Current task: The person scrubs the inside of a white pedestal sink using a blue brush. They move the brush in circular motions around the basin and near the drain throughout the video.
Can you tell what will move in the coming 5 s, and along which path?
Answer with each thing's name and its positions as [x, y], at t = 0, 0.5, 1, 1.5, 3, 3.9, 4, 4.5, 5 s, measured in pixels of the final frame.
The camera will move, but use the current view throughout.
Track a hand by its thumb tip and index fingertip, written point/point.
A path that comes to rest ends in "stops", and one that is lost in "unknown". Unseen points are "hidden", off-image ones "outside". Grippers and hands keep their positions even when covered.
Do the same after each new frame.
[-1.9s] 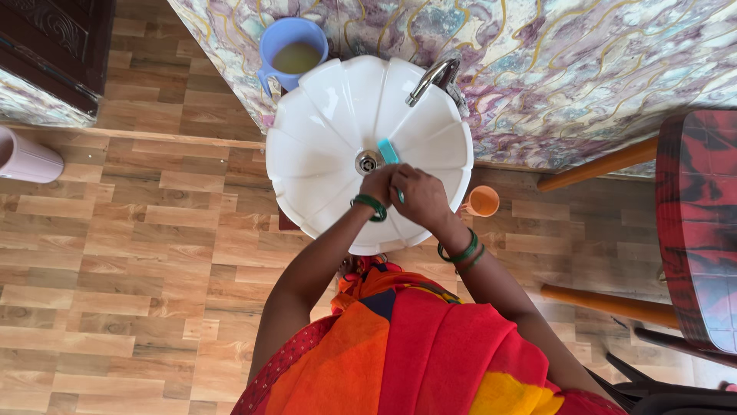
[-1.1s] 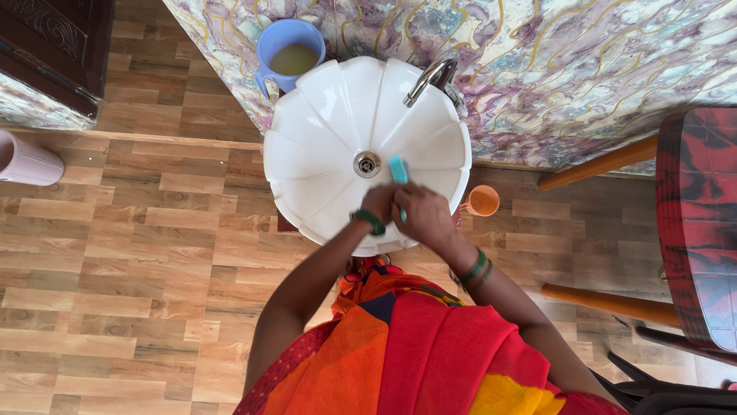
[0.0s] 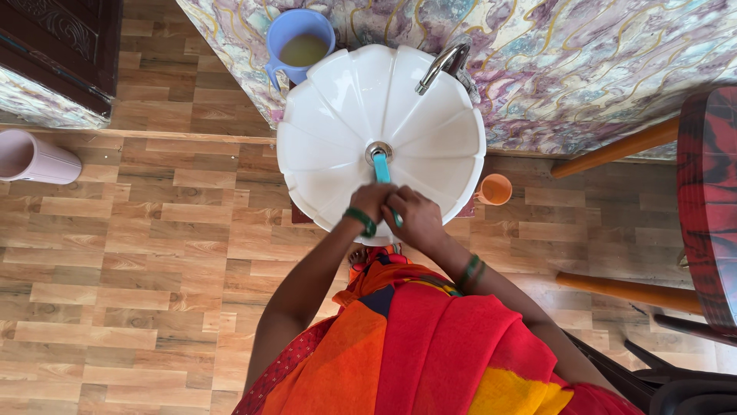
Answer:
turquoise scrub brush: [385, 182] [377, 215] [377, 172] [368, 168] [393, 172] [410, 206] [418, 220] [399, 180] [393, 178]
left hand: [394, 195]/[398, 196] [396, 232]/[393, 233] [388, 189]/[390, 189] [376, 188]/[379, 186] [401, 193]/[402, 192] [420, 223]/[422, 217] [428, 245]/[429, 238] [412, 197]/[416, 194] [402, 194]/[403, 195]
right hand: [384, 209]/[389, 205] [387, 251]/[393, 245] [378, 200]/[383, 196] [360, 193]/[370, 190] [391, 203]/[400, 199] [416, 229]/[420, 222] [425, 250]/[431, 243] [410, 204]/[412, 198] [393, 206]/[400, 203]

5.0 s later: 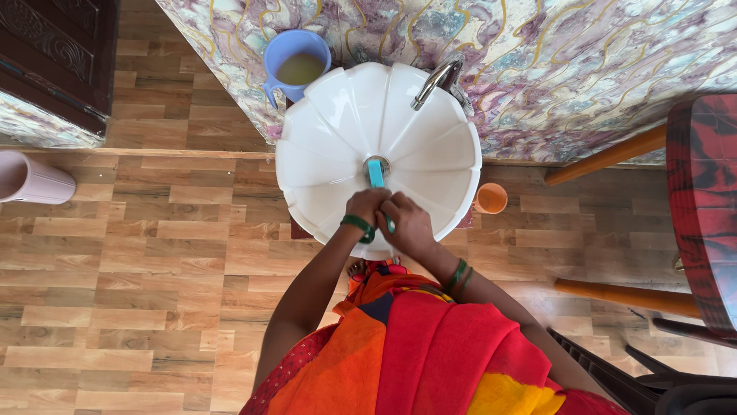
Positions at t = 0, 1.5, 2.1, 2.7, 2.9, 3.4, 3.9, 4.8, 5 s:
turquoise scrub brush: [378, 186] [386, 166] [406, 153] [447, 180] [420, 152] [464, 160] [435, 231] [356, 203] [341, 158]
left hand: [387, 201]/[389, 201] [397, 191]/[401, 184] [415, 179]/[424, 168] [452, 206]/[460, 192] [428, 175]/[431, 168] [467, 181]/[474, 165] [446, 247]/[445, 241] [379, 216]/[379, 216] [360, 172]/[362, 173]
right hand: [378, 212]/[384, 209] [388, 200]/[393, 197] [403, 191]/[409, 187] [443, 216]/[450, 211] [426, 189]/[429, 185] [462, 199]/[468, 196] [454, 265]/[459, 260] [383, 232]/[385, 226] [363, 186]/[366, 179]

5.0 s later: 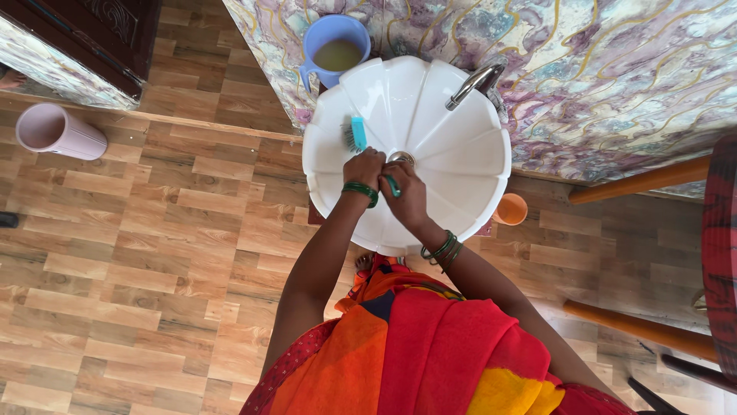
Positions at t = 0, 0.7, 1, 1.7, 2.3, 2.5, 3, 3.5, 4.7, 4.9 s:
turquoise scrub brush: [362, 149] [369, 136] [390, 183] [404, 168] [445, 167] [450, 177] [430, 213] [410, 178] [381, 185] [380, 171]
left hand: [378, 165]/[380, 166] [384, 158]/[385, 158] [402, 204]/[402, 202] [410, 192]/[413, 187] [441, 191]/[452, 179] [441, 203]/[452, 190] [434, 237]/[443, 236] [422, 193]/[422, 190] [399, 200]/[398, 200] [397, 189]/[395, 189]
right hand: [380, 178]/[383, 172] [381, 173]/[384, 168] [394, 222]/[398, 216] [415, 214]/[407, 202] [439, 211]/[435, 197] [437, 221]/[435, 211] [438, 257]/[432, 249] [429, 204]/[424, 199] [403, 214]/[400, 209] [402, 201]/[400, 196]

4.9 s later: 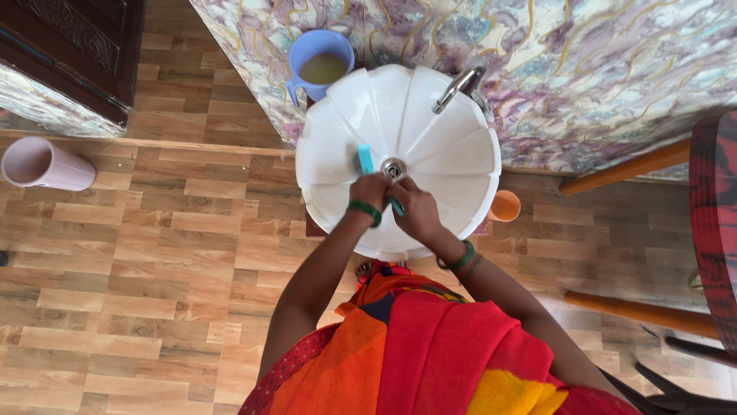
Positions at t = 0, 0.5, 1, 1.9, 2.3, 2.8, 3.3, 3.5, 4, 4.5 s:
turquoise scrub brush: [370, 173] [367, 183] [396, 232] [415, 196] [435, 208] [425, 162] [451, 168] [438, 153] [426, 210] [397, 244]
left hand: [389, 189]/[387, 190] [385, 199]/[383, 200] [418, 259]/[409, 253] [425, 210]/[426, 205] [443, 222]/[446, 215] [429, 176]/[432, 173] [452, 186]/[458, 177] [441, 164]/[446, 157] [436, 224]/[438, 218] [422, 264]/[417, 261]
right hand: [394, 200]/[391, 196] [389, 214]/[384, 209] [417, 262]/[413, 257] [400, 233]/[418, 223] [426, 233]/[434, 226] [420, 190]/[426, 187] [440, 203]/[443, 195] [429, 181]/[436, 176] [427, 240]/[431, 233] [418, 277]/[424, 271]

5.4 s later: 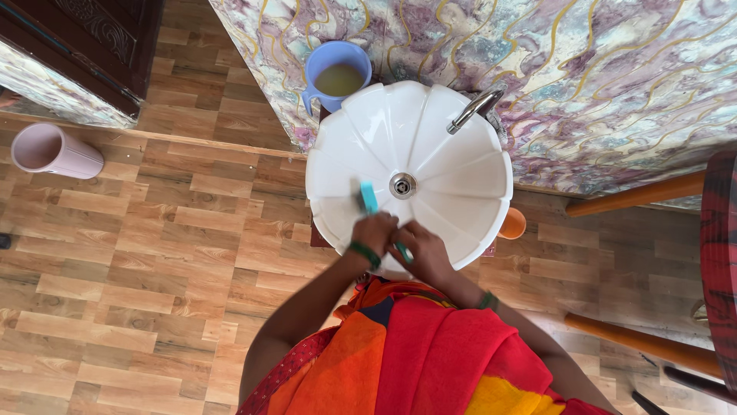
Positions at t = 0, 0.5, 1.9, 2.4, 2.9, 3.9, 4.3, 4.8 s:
turquoise scrub brush: [373, 211] [386, 200] [432, 233] [404, 197] [391, 209] [387, 200] [405, 203] [424, 240]
left hand: [392, 229]/[392, 229] [400, 224]/[400, 219] [444, 252]/[446, 249] [420, 211]/[418, 212] [407, 223]/[406, 223] [407, 219]/[403, 219] [417, 223]/[419, 221] [433, 264]/[433, 259]
right hand: [390, 249]/[394, 241] [392, 240]/[398, 234] [448, 268]/[442, 266] [423, 225]/[419, 221] [411, 241]/[407, 238] [408, 227]/[402, 219] [406, 230]/[406, 221] [428, 268]/[426, 262]

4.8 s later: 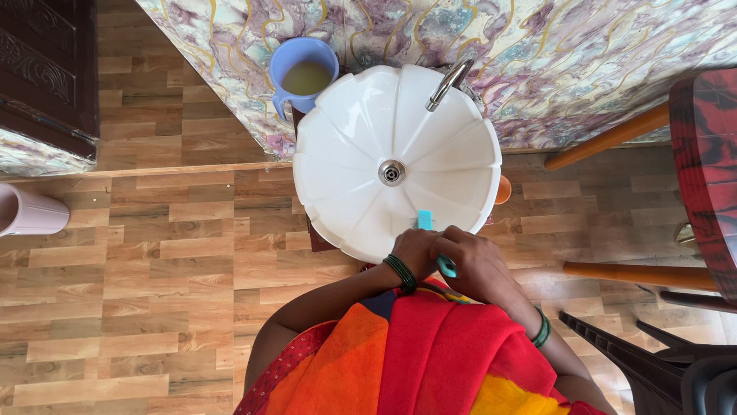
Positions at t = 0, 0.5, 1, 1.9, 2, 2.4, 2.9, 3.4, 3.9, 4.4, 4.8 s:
turquoise scrub brush: [427, 229] [406, 189] [430, 166] [396, 199] [398, 220] [365, 186] [362, 231] [361, 187] [381, 192] [422, 258] [408, 217]
left hand: [440, 250]/[439, 246] [425, 202]/[425, 201] [443, 181]/[442, 180] [418, 208]/[414, 210] [424, 229]/[420, 233] [383, 198]/[382, 197] [391, 239]/[388, 243] [387, 197]/[385, 202] [395, 208]/[393, 206] [438, 275]/[437, 269] [425, 225]/[426, 222]
right hand: [440, 258]/[437, 253] [431, 217]/[429, 211] [451, 199]/[447, 197] [432, 230]/[428, 220] [436, 265]/[433, 250] [391, 219]/[392, 214] [402, 267]/[401, 261] [395, 219]/[396, 213] [393, 223]/[400, 216] [437, 293]/[442, 283] [434, 241]/[438, 234]

